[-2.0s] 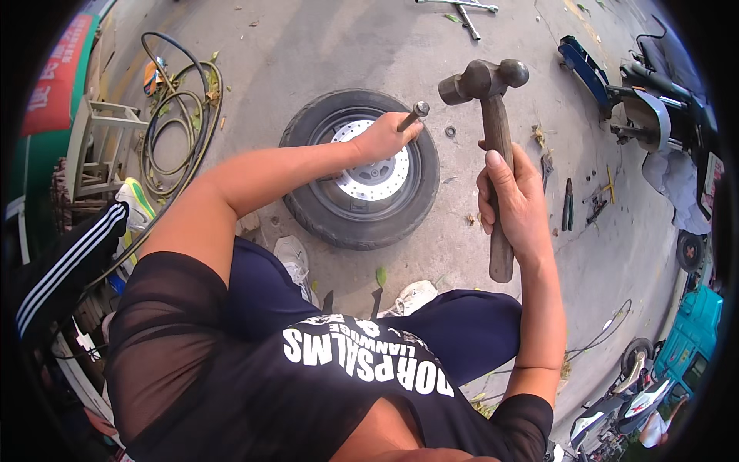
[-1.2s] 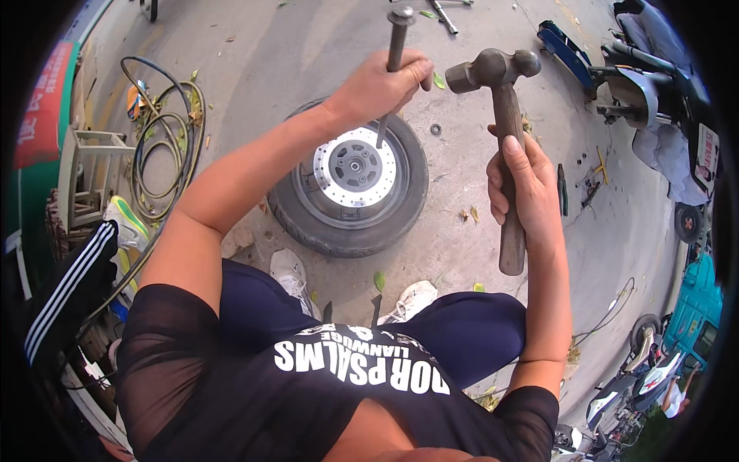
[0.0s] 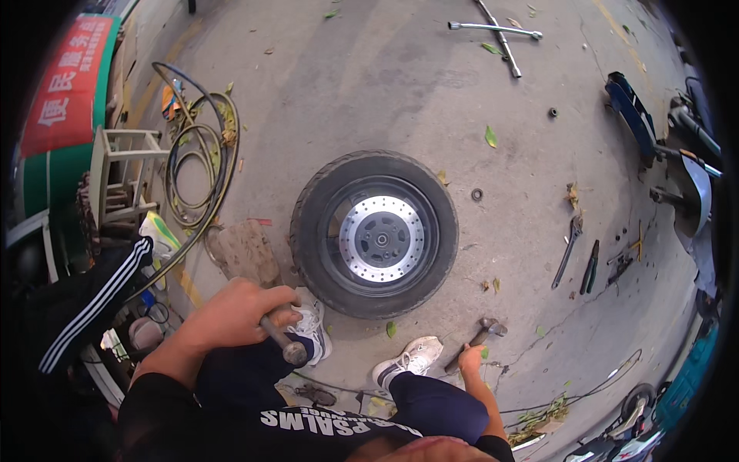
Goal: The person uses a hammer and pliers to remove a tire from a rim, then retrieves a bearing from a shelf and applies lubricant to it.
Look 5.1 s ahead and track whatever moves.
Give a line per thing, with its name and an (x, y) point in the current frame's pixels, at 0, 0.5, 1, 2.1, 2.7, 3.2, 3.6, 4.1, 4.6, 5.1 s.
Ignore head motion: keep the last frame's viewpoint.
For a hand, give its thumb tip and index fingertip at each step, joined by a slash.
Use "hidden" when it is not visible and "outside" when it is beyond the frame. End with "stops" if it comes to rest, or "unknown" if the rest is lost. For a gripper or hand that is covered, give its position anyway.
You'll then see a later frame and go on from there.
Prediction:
ball-peen hammer with wooden handle: (478, 338) (455, 360) (384, 444) hidden hidden hidden hidden hidden hidden hidden
long steel axle bolt: (268, 325) (305, 396) (224, 423) outside outside (140, 448) (145, 444) stops
teal cordless drill: hidden hidden hidden (126, 423) (126, 423) (126, 423) (126, 423) (126, 423) (132, 416) (123, 452)
left hand: (297, 321)/(290, 307) (362, 411)/(362, 401) (258, 405)/(261, 401) outside (156, 461)/(157, 460) (159, 452)/(159, 445) (161, 444)/(162, 442) (168, 447)/(170, 446) (136, 415)/(128, 411) (125, 452)/(116, 448)
right hand: (465, 343)/(479, 347) (481, 338)/(482, 332) outside (190, 461)/(192, 454) outside/(142, 455) (153, 448)/(156, 445) (119, 417)/(116, 413) (118, 385)/(118, 374) (121, 399)/(116, 392) (106, 388)/(104, 380)

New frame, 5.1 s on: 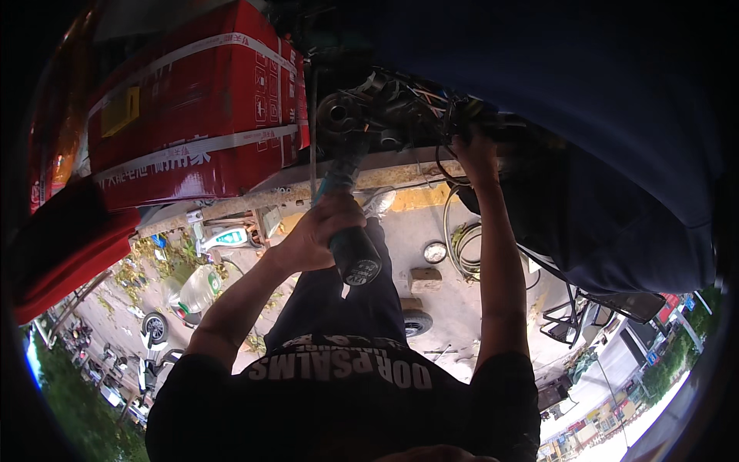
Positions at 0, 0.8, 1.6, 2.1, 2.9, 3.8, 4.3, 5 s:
teal cordless drill: (343, 214) (318, 263) (314, 261) (330, 231) (355, 172) (353, 165) (351, 159) (353, 151)
black power cord with plug: (453, 139) (395, 148) (390, 155) (413, 147) (425, 192) (434, 138) hidden hidden
left hand: (356, 248)/(367, 222) (336, 303)/(333, 276) (332, 302)/(328, 275) (348, 274)/(346, 240) (370, 186)/(383, 172) (360, 172)/(379, 159) (362, 170)/(382, 151) (336, 203)/(341, 191)
right hand: (450, 132)/(461, 121) (399, 162)/(401, 152) (384, 160)/(392, 151) (411, 155)/(407, 153) (424, 203)/(423, 195) (424, 137)/(430, 127) (402, 140)/(413, 120) (368, 213)/(361, 208)

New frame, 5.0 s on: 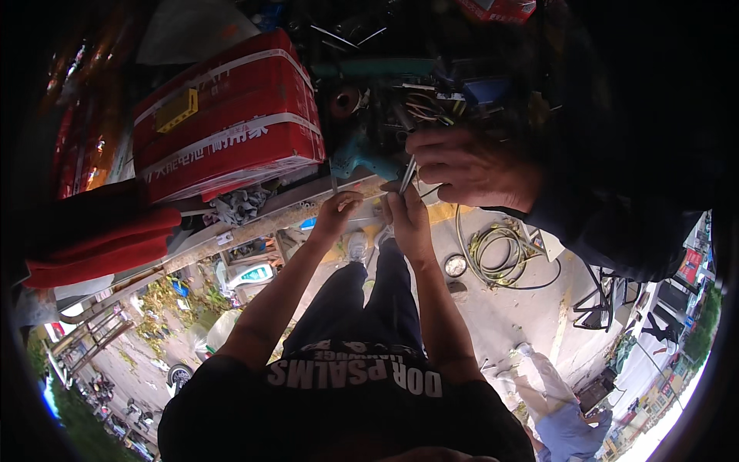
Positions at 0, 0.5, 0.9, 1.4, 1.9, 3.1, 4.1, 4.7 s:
green-handled pliers: hidden (393, 396) (393, 396) (393, 396) (393, 396) (386, 391) (408, 393) (415, 381)
thin silver punch rod: (409, 173) (376, 256) (386, 286) (432, 367) (435, 367) (447, 359) (445, 345) (444, 353)
left hand: (358, 207)/(360, 198) (382, 269)/(387, 275) (379, 269)/(373, 274) (435, 369)/(427, 370) (437, 368)/(431, 368) (449, 360)/(444, 360) (446, 343)/(448, 342) (447, 352)/(448, 351)
right hand: (390, 194)/(384, 191) (371, 283)/(380, 267) (390, 324)/(393, 319) outside/(461, 461) (449, 440)/(456, 436) (382, 387)/(378, 392) (405, 391)/(404, 387) (408, 373)/(408, 369)

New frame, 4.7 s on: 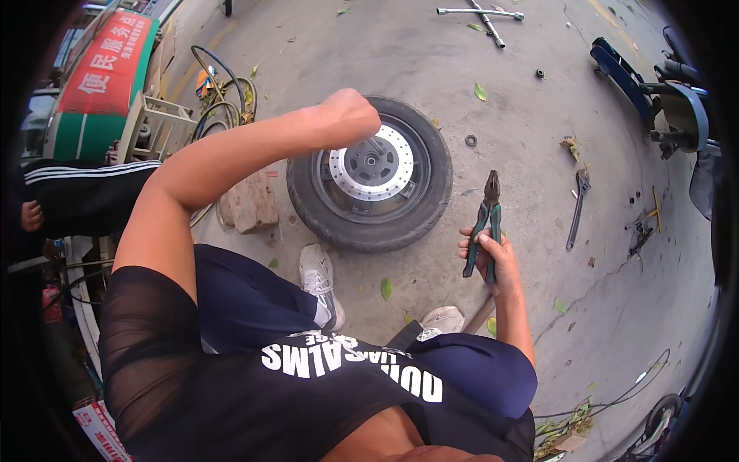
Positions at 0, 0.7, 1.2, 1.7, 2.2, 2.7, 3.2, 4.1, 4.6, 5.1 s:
ball-peen hammer with wooden handle: (484, 312) (484, 312) (484, 312) (484, 312) (484, 312) (484, 312) (484, 312) (492, 302) (504, 304) (436, 147)
green-handled pliers: (487, 222) (440, 209) (443, 204) (473, 186) (446, 187) (374, 195) (352, 206) (328, 147) (336, 150) (331, 156)
thin silver punch rod: (373, 142) (431, 163) (441, 163) (475, 147) (455, 154) (408, 156) (392, 175) (374, 138) (378, 144) (380, 150)
left hand: (357, 139)/(358, 136) (418, 163)/(410, 156) (421, 165)/(414, 159) (441, 231)/(427, 195) (423, 237)/(410, 184) (343, 229)/(360, 207) (330, 238)/(339, 216) (299, 168)/(304, 139) (309, 166)/(314, 141) (313, 174)/(318, 149)
right hand: (482, 238)/(473, 236) (424, 227)/(415, 221) (421, 226)/(429, 220) (451, 193)/(441, 203) (421, 197)/(414, 188) (426, 188)/(433, 189) (401, 204)/(392, 207) (481, 316)/(493, 318) (494, 315)/(506, 314) (452, 170)/(460, 179)

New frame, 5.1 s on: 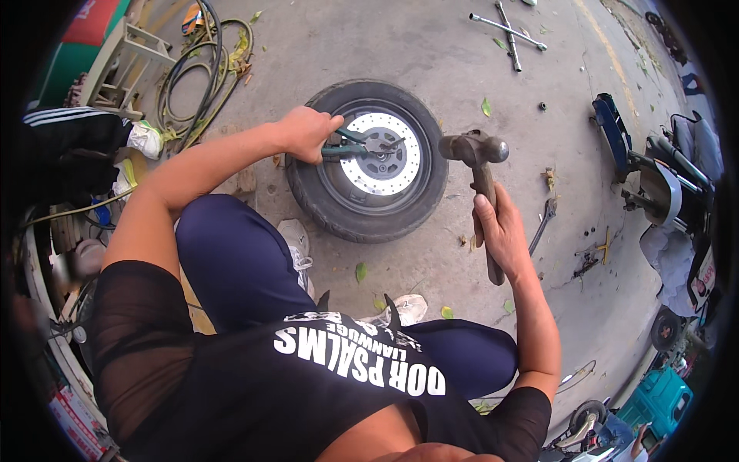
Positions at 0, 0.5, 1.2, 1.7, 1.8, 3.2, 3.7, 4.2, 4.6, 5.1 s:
ball-peen hammer with wooden handle: (484, 187) (485, 148) (465, 139) (457, 158) (452, 172) (457, 222) (456, 226) (451, 249) stops
scooter wheel with tire and brake disc: (367, 159) (367, 159) (367, 159) (367, 159) (367, 159) (367, 159) (367, 159) (370, 161) (382, 157) (431, 140)
green-handled pliers: (350, 143) (346, 140) (349, 141) (351, 141) (355, 146) (238, 115) (270, 134) (264, 131) stops
thin silver punch rod: (391, 144) (397, 150) (397, 149) (398, 148) (400, 153) (265, 81) (277, 108) stops
right hand: (475, 198)/(473, 202) (470, 155)/(464, 162) (452, 151)/(449, 167) (445, 159)/(443, 174) (454, 154)/(448, 173) (463, 213)/(474, 216) (460, 206)/(472, 202) (452, 198)/(436, 200) (465, 191)/(445, 190) (466, 122)/(491, 96)

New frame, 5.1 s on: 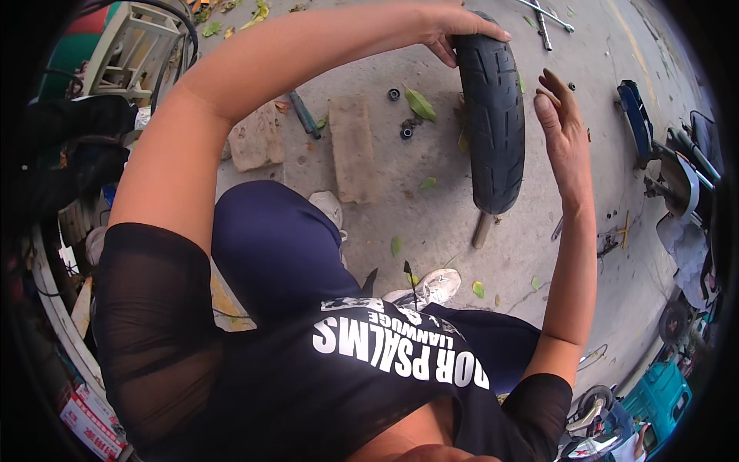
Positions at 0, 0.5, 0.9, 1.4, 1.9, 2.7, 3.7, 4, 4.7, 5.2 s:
scooter wheel with tire and brake disc: (491, 113) (534, 109) (540, 116) (551, 120) (548, 109) (552, 117) (551, 114) (551, 114) (528, 126) (511, 125)
dark metal spacer sleeve: (412, 122) (418, 123) (421, 123) (401, 75) (377, 44) (379, 45) (379, 45) (379, 45) (379, 45) hidden
small metal bearing ring: (406, 133) (406, 133) (406, 133) (406, 133) (406, 133) (409, 140) (423, 106) (420, 32) hidden hidden
left hand: (508, 34)/(478, 33) (410, 137)/(427, 124) (401, 133)/(414, 129) (391, 79)/(393, 72) (369, 48)/(375, 38) (407, 138)/(410, 134) (420, 98)/(425, 107) (400, 29)/(414, 46) (477, 59)/(486, 72) (470, 28)/(473, 50)
right hand: (530, 99)/(546, 77) (545, 107)/(583, 74) (549, 105)/(585, 72) (564, 108)/(599, 80) (565, 107)/(599, 80) (563, 106)/(596, 77) (563, 105)/(595, 77) (566, 107)/(598, 80) (544, 164)/(590, 125) (604, 172)/(596, 162)

